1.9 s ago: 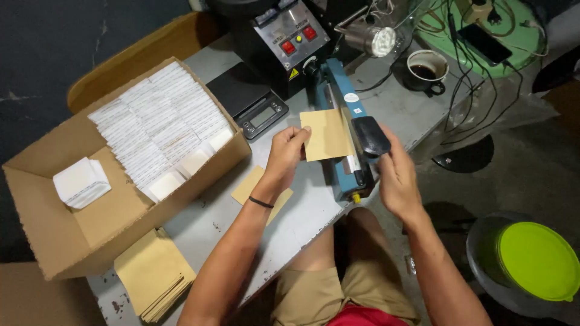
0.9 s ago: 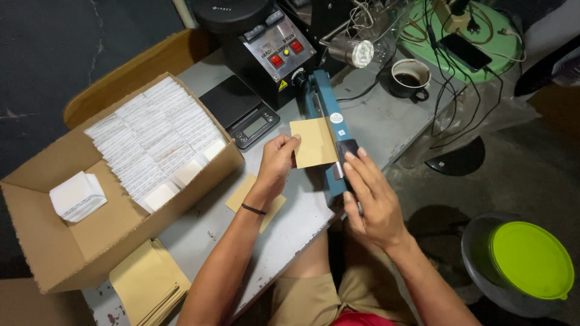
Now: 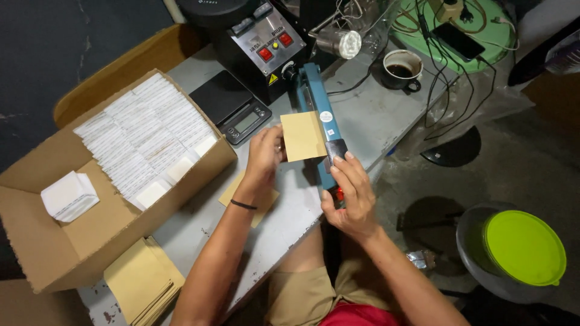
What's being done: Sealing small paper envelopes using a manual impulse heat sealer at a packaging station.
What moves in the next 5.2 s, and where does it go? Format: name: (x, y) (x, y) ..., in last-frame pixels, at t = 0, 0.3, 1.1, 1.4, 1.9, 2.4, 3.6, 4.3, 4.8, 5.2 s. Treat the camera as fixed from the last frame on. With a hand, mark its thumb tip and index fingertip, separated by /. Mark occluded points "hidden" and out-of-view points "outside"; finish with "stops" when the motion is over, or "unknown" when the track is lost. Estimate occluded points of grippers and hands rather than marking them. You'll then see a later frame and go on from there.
tan paper envelope: (303, 136) (303, 136) (305, 136) (305, 136) (305, 135) (305, 136) (272, 156) (230, 222) (210, 229) (187, 235)
blue heat sealer arm with black handle: (329, 127) (330, 126) (329, 126) (329, 126) (329, 126) (330, 127) (331, 109) stops
left hand: (283, 126)/(285, 134) (280, 127)/(278, 129) (286, 132)/(290, 136) (288, 137)/(290, 139) (289, 133)/(290, 136) (290, 136)/(291, 137) (250, 161)/(249, 163) (217, 195)/(216, 195) (174, 208)/(179, 211) (148, 222)/(152, 224)
right hand: (322, 191)/(332, 169) (321, 188)/(332, 167) (319, 188)/(331, 167) (319, 187)/(330, 168) (319, 187)/(331, 169) (320, 187)/(331, 168) (279, 187)/(281, 165) (219, 198)/(219, 203) (232, 205)/(230, 211) (187, 268)/(184, 253)

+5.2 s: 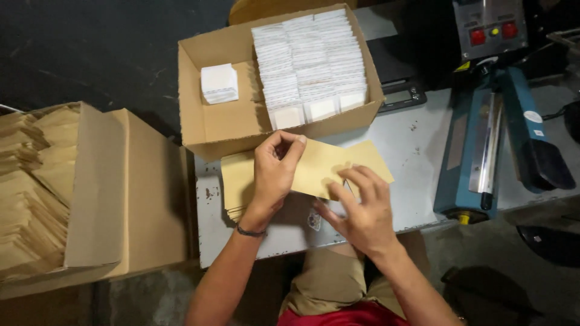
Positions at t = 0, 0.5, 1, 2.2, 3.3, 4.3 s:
tan paper envelope: (319, 168) (288, 160) (243, 175) (249, 178) stops
left hand: (303, 139)/(305, 142) (232, 155)/(245, 153) (216, 176)/(212, 189) (257, 172)/(255, 168) (357, 169)/(353, 141) (355, 150)/(352, 152)
right hand: (316, 196)/(329, 183) (308, 169)/(307, 169) (255, 183)/(270, 173) (322, 176)/(321, 170) (357, 181)/(387, 153) (398, 161)/(391, 164)

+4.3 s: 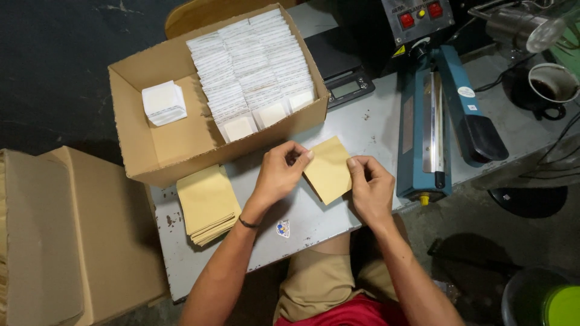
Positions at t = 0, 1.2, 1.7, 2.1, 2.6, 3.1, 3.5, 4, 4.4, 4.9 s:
tan paper envelope: (329, 169) (361, 148) (370, 143) (381, 142) (402, 126) (412, 125) stops
left hand: (310, 154)/(308, 156) (352, 149)/(344, 160) (352, 136)/(353, 145) (365, 136)/(365, 146) (390, 114)/(386, 125) (398, 111)/(395, 120) (400, 109)/(396, 118) (397, 110)/(394, 118) (399, 110)/(395, 119) (404, 108)/(395, 120)
right hand: (352, 158)/(347, 162) (399, 166)/(392, 173) (414, 168)/(402, 170) (425, 169)/(416, 174) (436, 175)/(469, 161) (420, 177)/(457, 146) (417, 179)/(456, 146) (420, 178)/(459, 143) (421, 180)/(460, 143) (458, 168)/(556, 130)

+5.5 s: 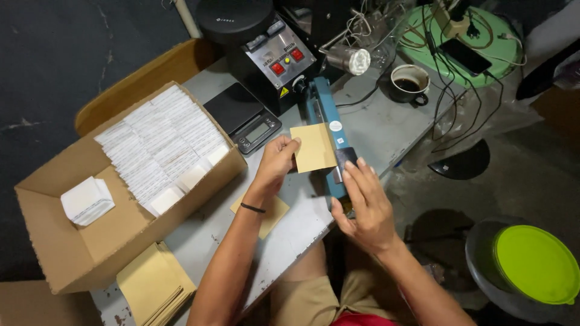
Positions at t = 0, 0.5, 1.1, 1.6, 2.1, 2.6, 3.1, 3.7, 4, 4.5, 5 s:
tan paper envelope: (314, 147) (313, 147) (314, 148) (314, 148) (314, 148) (314, 148) (315, 147) (302, 152) (283, 167) (255, 214) (241, 217)
blue heat sealer arm with black handle: (338, 136) (338, 137) (339, 139) (338, 139) (339, 139) (339, 140) (340, 139) (342, 122) stops
left hand: (297, 141)/(297, 148) (297, 142)/(297, 148) (296, 137)/(297, 143) (293, 139)/(295, 140) (291, 135)/(296, 141) (302, 146)/(302, 153) (311, 135)/(308, 153) (292, 146)/(283, 159) (272, 164)/(265, 178) (250, 194)/(243, 178) (232, 190)/(232, 188)
right hand: (331, 197)/(343, 172) (330, 196)/(343, 175) (330, 196)/(343, 178) (330, 195)/(343, 179) (330, 195)/(343, 179) (329, 195)/(343, 179) (330, 195)/(343, 179) (333, 204)/(351, 187) (293, 191)/(311, 159) (258, 189)/(257, 192) (260, 202)/(258, 204)

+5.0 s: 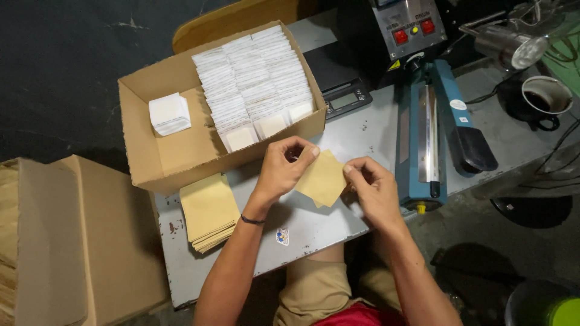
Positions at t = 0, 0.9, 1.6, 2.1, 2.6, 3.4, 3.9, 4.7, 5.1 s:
tan paper envelope: (322, 178) (322, 173) (304, 169) (219, 204) (214, 204) (211, 204) stops
left hand: (318, 149)/(318, 147) (300, 147)/(302, 153) (272, 182)/(272, 187) (172, 219)/(179, 226) (172, 222)/(176, 231) (191, 225)/(185, 222) (263, 204)/(258, 196) (314, 183)/(304, 158) (315, 185)/(305, 159)
right hand: (344, 171)/(340, 172) (336, 195)/(333, 193) (319, 181)/(319, 185) (223, 220)/(235, 204) (212, 217)/(221, 203) (213, 217)/(208, 211) (300, 191)/(315, 177) (310, 199)/(338, 169) (309, 201)/(340, 167)

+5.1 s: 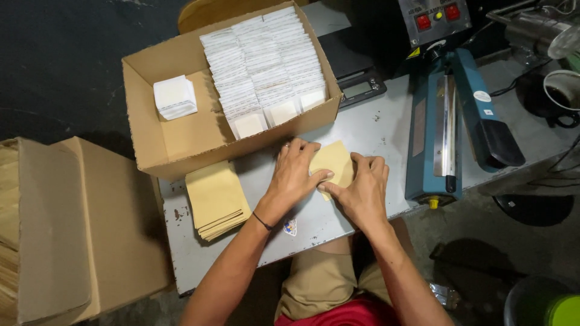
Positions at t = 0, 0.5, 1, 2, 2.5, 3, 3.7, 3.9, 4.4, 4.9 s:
tan paper envelope: (331, 166) (329, 164) (337, 165) (376, 155) (388, 145) (389, 127) (429, 125) stops
left hand: (327, 175)/(318, 147) (326, 174)/(318, 147) (320, 151)/(319, 152) (317, 132)/(320, 129) (362, 132)/(361, 143) (366, 114)/(365, 127) (405, 105)/(402, 118) stops
right hand: (321, 191)/(354, 157) (326, 188)/(349, 155) (360, 154)/(359, 152) (400, 167)/(398, 171) (418, 164)/(406, 173) (431, 168)/(432, 177) (427, 175)/(470, 147) (427, 177)/(476, 146) (426, 176)/(479, 143) (430, 179)/(480, 144)

